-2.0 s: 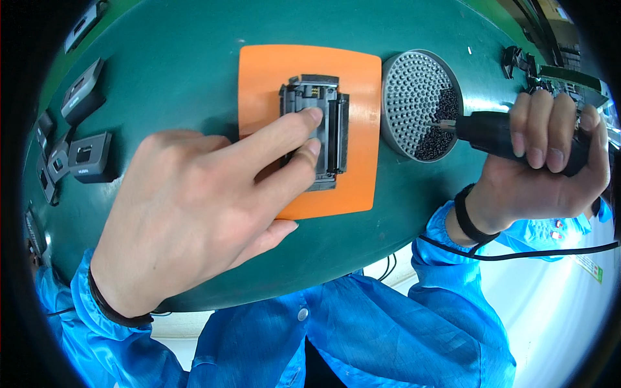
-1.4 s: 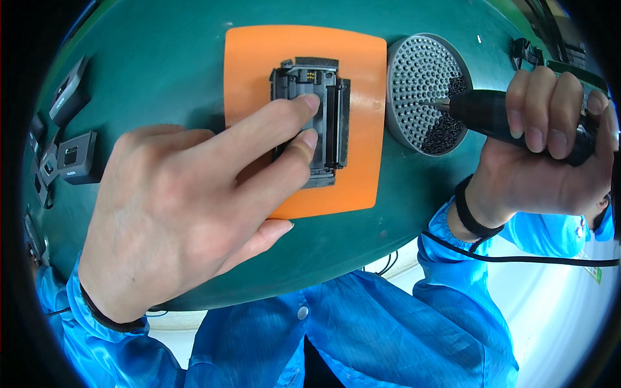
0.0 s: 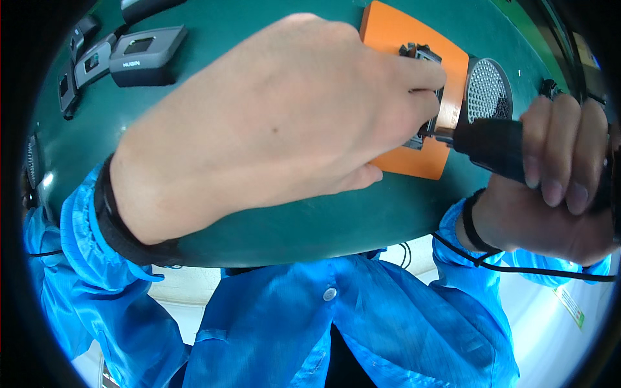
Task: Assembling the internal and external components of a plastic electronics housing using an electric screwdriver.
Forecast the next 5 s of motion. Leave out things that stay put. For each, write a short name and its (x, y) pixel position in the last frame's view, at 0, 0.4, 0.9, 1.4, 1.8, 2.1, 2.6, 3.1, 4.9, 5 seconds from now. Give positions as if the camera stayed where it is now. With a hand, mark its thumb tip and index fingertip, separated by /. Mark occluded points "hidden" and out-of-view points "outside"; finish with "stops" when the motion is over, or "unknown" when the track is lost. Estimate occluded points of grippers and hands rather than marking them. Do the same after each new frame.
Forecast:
black electric screwdriver: (519, 152) (553, 157) (563, 164) (585, 173) (578, 197) (576, 184) (578, 205) (575, 194) (593, 168) (581, 155)
gray and black plastic housing: (423, 100) (423, 100) (423, 100) (472, 94) (544, 118) hidden hidden hidden hidden hidden
gray and black plastic housing: hidden hidden hidden hidden hidden hidden hidden outside (457, 108) (476, 98)
left hand: (368, 166)/(415, 101) (394, 163)/(437, 100) (432, 170)/(453, 94) (414, 142)/(457, 93) (541, 115)/(533, 113) unknown

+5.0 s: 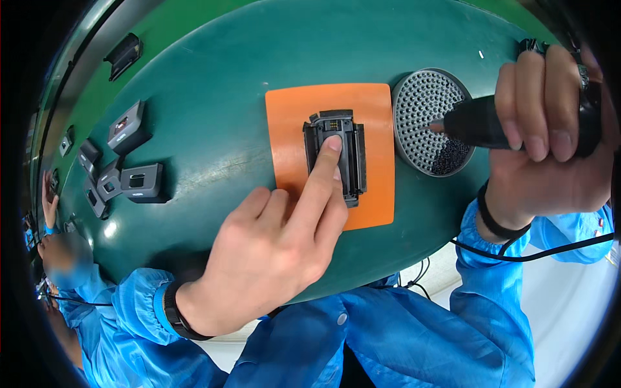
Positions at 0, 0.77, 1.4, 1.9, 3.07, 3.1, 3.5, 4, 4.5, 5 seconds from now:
black electric screwdriver: (509, 121) (491, 100) (536, 99) (451, 86) (434, 77) (433, 75) (408, 85) (515, 66) (477, 59) (480, 57)
left hand: (307, 238)/(314, 187) (297, 241)/(304, 187) (315, 210)/(323, 187) (320, 202)/(323, 196) (319, 201)/(323, 193) (319, 200)/(323, 192) (319, 199)/(325, 187) (310, 224)/(319, 184) (299, 235)/(310, 186) (303, 230)/(313, 183)

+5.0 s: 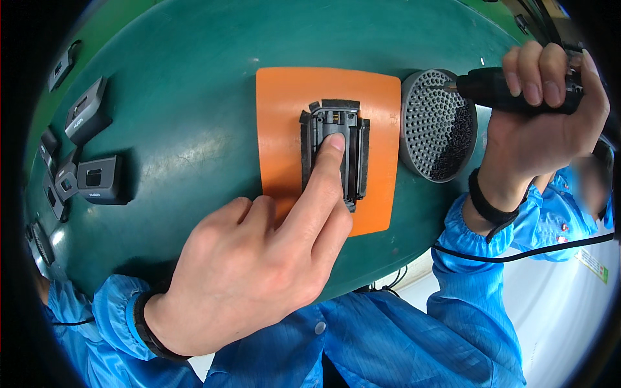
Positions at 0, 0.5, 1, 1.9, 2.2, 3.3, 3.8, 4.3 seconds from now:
black electric screwdriver: (509, 90) (576, 122) (475, 104) (423, 149) (569, 131) (545, 156) (488, 226) (473, 233)
left hand: (287, 243)/(304, 194) (313, 226)/(323, 201) (315, 217)/(331, 194) (317, 228)/(330, 202) (306, 219)/(320, 186) (310, 255)/(328, 197) (345, 252)/(373, 204) (351, 240)/(375, 204)

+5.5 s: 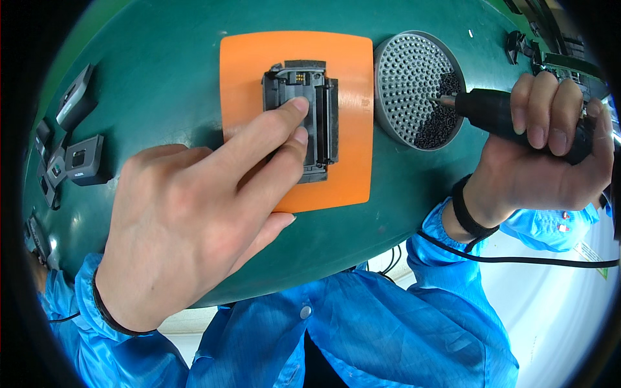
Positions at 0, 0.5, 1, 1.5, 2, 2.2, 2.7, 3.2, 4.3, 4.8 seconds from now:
black electric screwdriver: (512, 116) (500, 106) (505, 108) (496, 167) (465, 166) (469, 160) (451, 173) (477, 231) (361, 304) (383, 324)
left hand: (261, 224)/(273, 153) (265, 222)/(270, 152) (267, 221)/(286, 139) (301, 189)/(348, 110) (311, 194)/(356, 110) (314, 192)/(359, 108) (311, 194)/(351, 111) unknown
right hand: (603, 142)/(582, 115) (599, 126)/(574, 96) (591, 92)/(565, 113) unknown

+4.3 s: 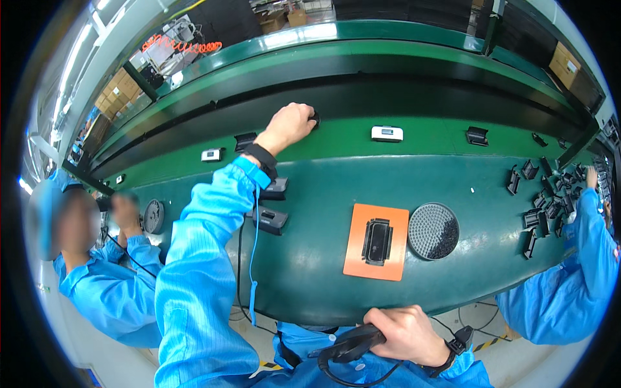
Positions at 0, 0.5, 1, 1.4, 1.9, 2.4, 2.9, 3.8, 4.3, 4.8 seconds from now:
black electric screwdriver: (364, 339) (372, 350) (508, 293) (507, 257) (463, 208) (455, 211) (456, 215) (448, 214) (428, 213) (424, 213)
gray and black plastic housing: (386, 134) (395, 133) (398, 210) (380, 244) (373, 242) (382, 240) stops
left hand: (312, 123)/(310, 114) (395, 142)/(396, 126) (378, 216)/(385, 207) (351, 251)/(354, 245) (354, 285)/(362, 253) (343, 283)/(356, 255) (345, 286)/(357, 259) (353, 272)/(358, 264) stops
right hand: (375, 335)/(375, 325) (372, 346)/(375, 333) (522, 278)/(516, 284) (564, 244)/(543, 241) (516, 178)/(492, 184) (500, 179)/(484, 187) (494, 183)/(481, 193) (492, 167)/(456, 175) (472, 179)/(438, 185) (469, 182)/(434, 187)

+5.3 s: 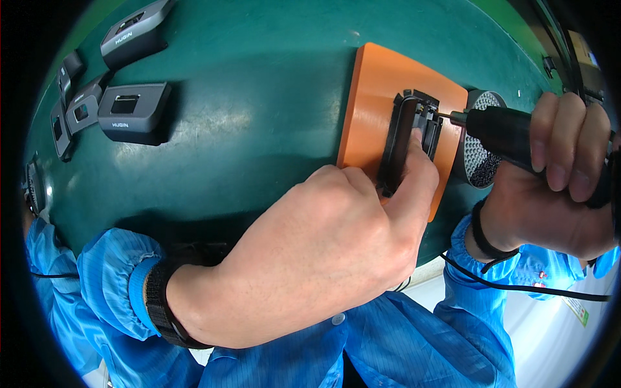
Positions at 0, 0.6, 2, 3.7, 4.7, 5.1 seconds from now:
black electric screwdriver: (529, 142) (526, 141) (532, 132) (567, 188) (555, 200) (547, 166)
left hand: (354, 202)/(356, 191) (360, 208)/(360, 198) (354, 179)/(359, 185) (394, 173)/(420, 133) (408, 171)/(426, 157) (361, 235)/(391, 185)

